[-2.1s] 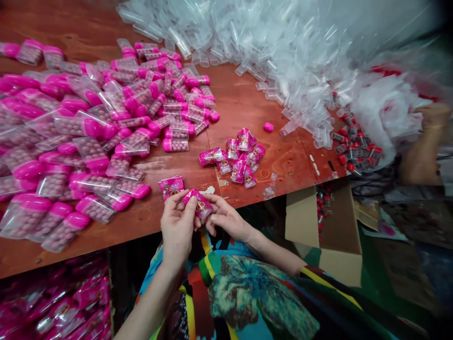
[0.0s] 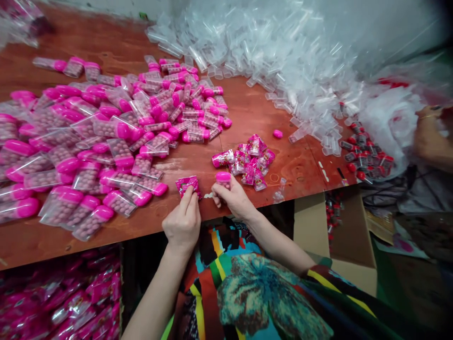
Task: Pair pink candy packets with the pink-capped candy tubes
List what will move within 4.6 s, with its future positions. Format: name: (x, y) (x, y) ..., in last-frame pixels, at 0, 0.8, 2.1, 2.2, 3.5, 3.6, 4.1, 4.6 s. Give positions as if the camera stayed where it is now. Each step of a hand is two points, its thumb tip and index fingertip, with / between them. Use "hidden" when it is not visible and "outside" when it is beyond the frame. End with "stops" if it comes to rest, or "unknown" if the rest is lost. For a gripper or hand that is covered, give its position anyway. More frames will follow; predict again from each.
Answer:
pink-capped candy tube: (223, 181) (221, 183) (216, 197) (215, 198) (208, 195) (208, 194) hidden hidden
pink printed candy packet: (188, 187) (196, 187) (200, 191) (200, 191) (205, 192) (205, 192) (250, 163) hidden
left hand: (199, 200)/(200, 195) (205, 191)/(200, 204) (200, 182)/(199, 201) (201, 183)/(200, 202) (214, 194)/(205, 206) (216, 194)/(205, 206) (198, 204)/(199, 192) (193, 203)/(196, 193)
right hand: (210, 186)/(217, 183) (204, 192)/(211, 182) (213, 198)/(211, 190) (213, 199)/(210, 186) (213, 202)/(209, 186) (212, 202)/(208, 187) (242, 173)/(251, 152) (200, 138)/(193, 133)

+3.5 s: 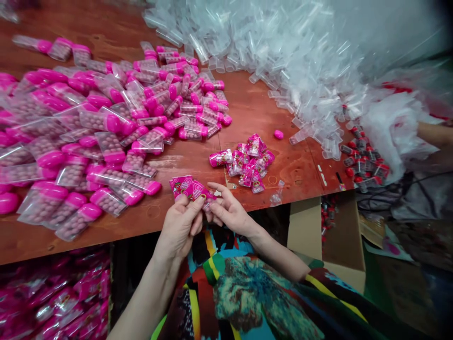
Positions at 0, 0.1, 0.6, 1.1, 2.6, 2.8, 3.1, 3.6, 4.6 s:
pink printed candy packet: (200, 194) (200, 193) (248, 165) hidden hidden hidden hidden hidden hidden
pink-capped candy tube: (193, 132) (193, 132) (193, 132) (196, 130) (212, 182) (202, 179) (205, 174) (209, 178) (208, 192)
left hand: (209, 197)/(200, 208) (211, 197)/(200, 208) (192, 205)/(194, 192) (187, 203)/(191, 192) unknown
right hand: (208, 204)/(205, 186) (206, 205)/(204, 187) (240, 175)/(251, 153) (198, 135)/(191, 129) (193, 190)/(196, 184) (186, 187)/(193, 179) (187, 190)/(194, 178) (190, 192)/(199, 177) (198, 204)/(203, 183)

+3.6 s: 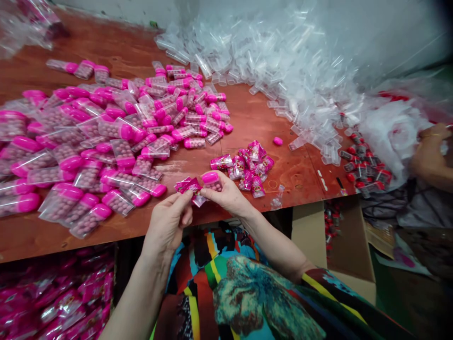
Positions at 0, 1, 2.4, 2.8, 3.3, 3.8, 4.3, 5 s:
pink-capped candy tube: (211, 180) (210, 194) (216, 200) (212, 204) (208, 201) (209, 195) (215, 194) hidden
pink printed candy packet: (189, 186) (188, 192) (191, 193) (192, 189) (192, 188) (206, 195) (213, 195) (227, 179)
left hand: (198, 191)/(185, 208) (186, 187)/(178, 199) (193, 183)/(187, 203) (204, 188)/(198, 205) (207, 191)/(205, 211) (221, 200)/(216, 223) (220, 200)/(218, 213) (185, 203)/(187, 217)
right hand: (194, 193)/(202, 180) (201, 204)/(206, 186) (207, 204)/(213, 190) (201, 211)/(210, 191) (211, 209)/(208, 193) (217, 203)/(206, 191) (220, 201)/(213, 194) (191, 206)/(190, 187)

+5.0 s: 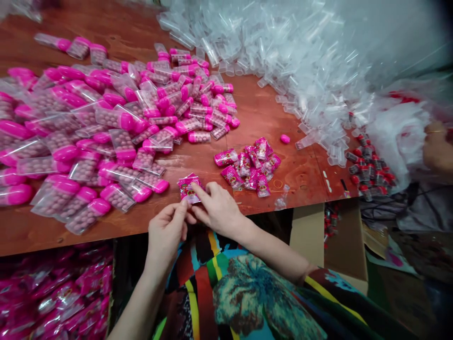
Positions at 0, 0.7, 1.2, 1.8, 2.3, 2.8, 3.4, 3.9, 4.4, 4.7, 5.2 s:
pink printed candy packet: (189, 189) (188, 183) (190, 175) (196, 170) (181, 178) (184, 173) (180, 181) (173, 178) (181, 180) (179, 175) (186, 169)
left hand: (190, 201)/(191, 215) (189, 187)/(187, 202) (193, 184)/(188, 192) (202, 179)/(196, 180) (191, 183)/(182, 189) unknown
right hand: (195, 203)/(194, 183) (198, 194)/(189, 182) (199, 177)/(197, 165) (204, 178)/(203, 157) (192, 179)/(188, 164) (197, 184)/(201, 167) (196, 195)/(180, 184) (191, 187)/(186, 176) (197, 182)/(198, 167) (188, 182)/(188, 167) (195, 166)/(183, 158)

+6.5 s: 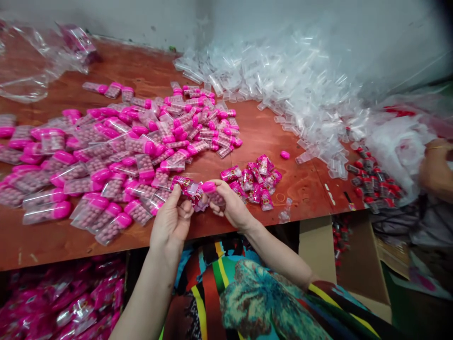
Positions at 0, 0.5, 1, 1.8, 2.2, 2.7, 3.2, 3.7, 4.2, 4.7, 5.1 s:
pink-capped candy tube: (214, 194) (211, 196) (212, 200) (207, 199) (208, 201) (209, 197) (210, 195) (214, 199) (222, 198) hidden hidden
pink printed candy packet: (187, 188) (192, 186) (192, 187) (191, 185) (195, 189) (195, 184) (207, 192) (211, 196) (220, 196) (238, 190) (238, 190)
left hand: (185, 181)/(177, 194) (191, 179)/(188, 190) (206, 191)/(198, 201) (208, 192)/(208, 203) (209, 191)/(207, 205) (208, 189)/(207, 203) (221, 196)/(220, 215) (225, 200)/(219, 210) (234, 202)/(226, 201) (189, 201)/(188, 221) (199, 202)/(190, 216)
right hand: (212, 185)/(207, 186) (202, 202)/(207, 186) (203, 209)/(208, 189) (209, 206)/(209, 188) (211, 200)/(210, 191) (213, 206)/(212, 191) (217, 198)/(217, 190) (221, 204)/(219, 197) (232, 200)/(228, 195) (214, 196)/(210, 193) (206, 191)/(213, 198)

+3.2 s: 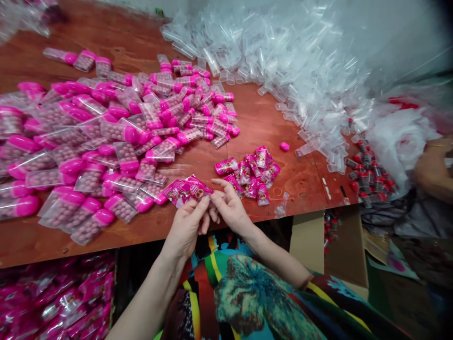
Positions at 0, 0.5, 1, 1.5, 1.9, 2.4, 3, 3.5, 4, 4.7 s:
pink-capped candy tube: (202, 192) (206, 196) (215, 194) hidden hidden hidden hidden hidden hidden hidden
pink printed candy packet: (197, 189) (202, 194) (213, 193) (233, 186) stops
pink printed candy packet: (180, 193) (180, 193) (180, 193) (184, 192) (184, 189) (188, 191) (177, 178) (168, 180) (183, 179) (190, 183)
pink-capped candy tube: hidden hidden hidden hidden hidden hidden hidden (214, 132) (206, 193) (208, 193)
left hand: (213, 194)/(212, 213) (218, 197)/(211, 207) (228, 200)/(220, 197) (178, 197)/(177, 219) (191, 198)/(180, 213) (201, 189)/(192, 208) (181, 177)/(176, 195) (172, 177)/(163, 193) (188, 176)/(178, 191) (191, 178)/(183, 187)
right hand: (210, 194)/(210, 184) (214, 202)/(212, 192) (226, 197)/(222, 191) (206, 192)/(203, 187) (198, 185)/(205, 193) (196, 191)/(202, 194) (208, 156)/(209, 163) (213, 136)/(211, 135) (209, 192)/(205, 195) (221, 196)/(208, 188)

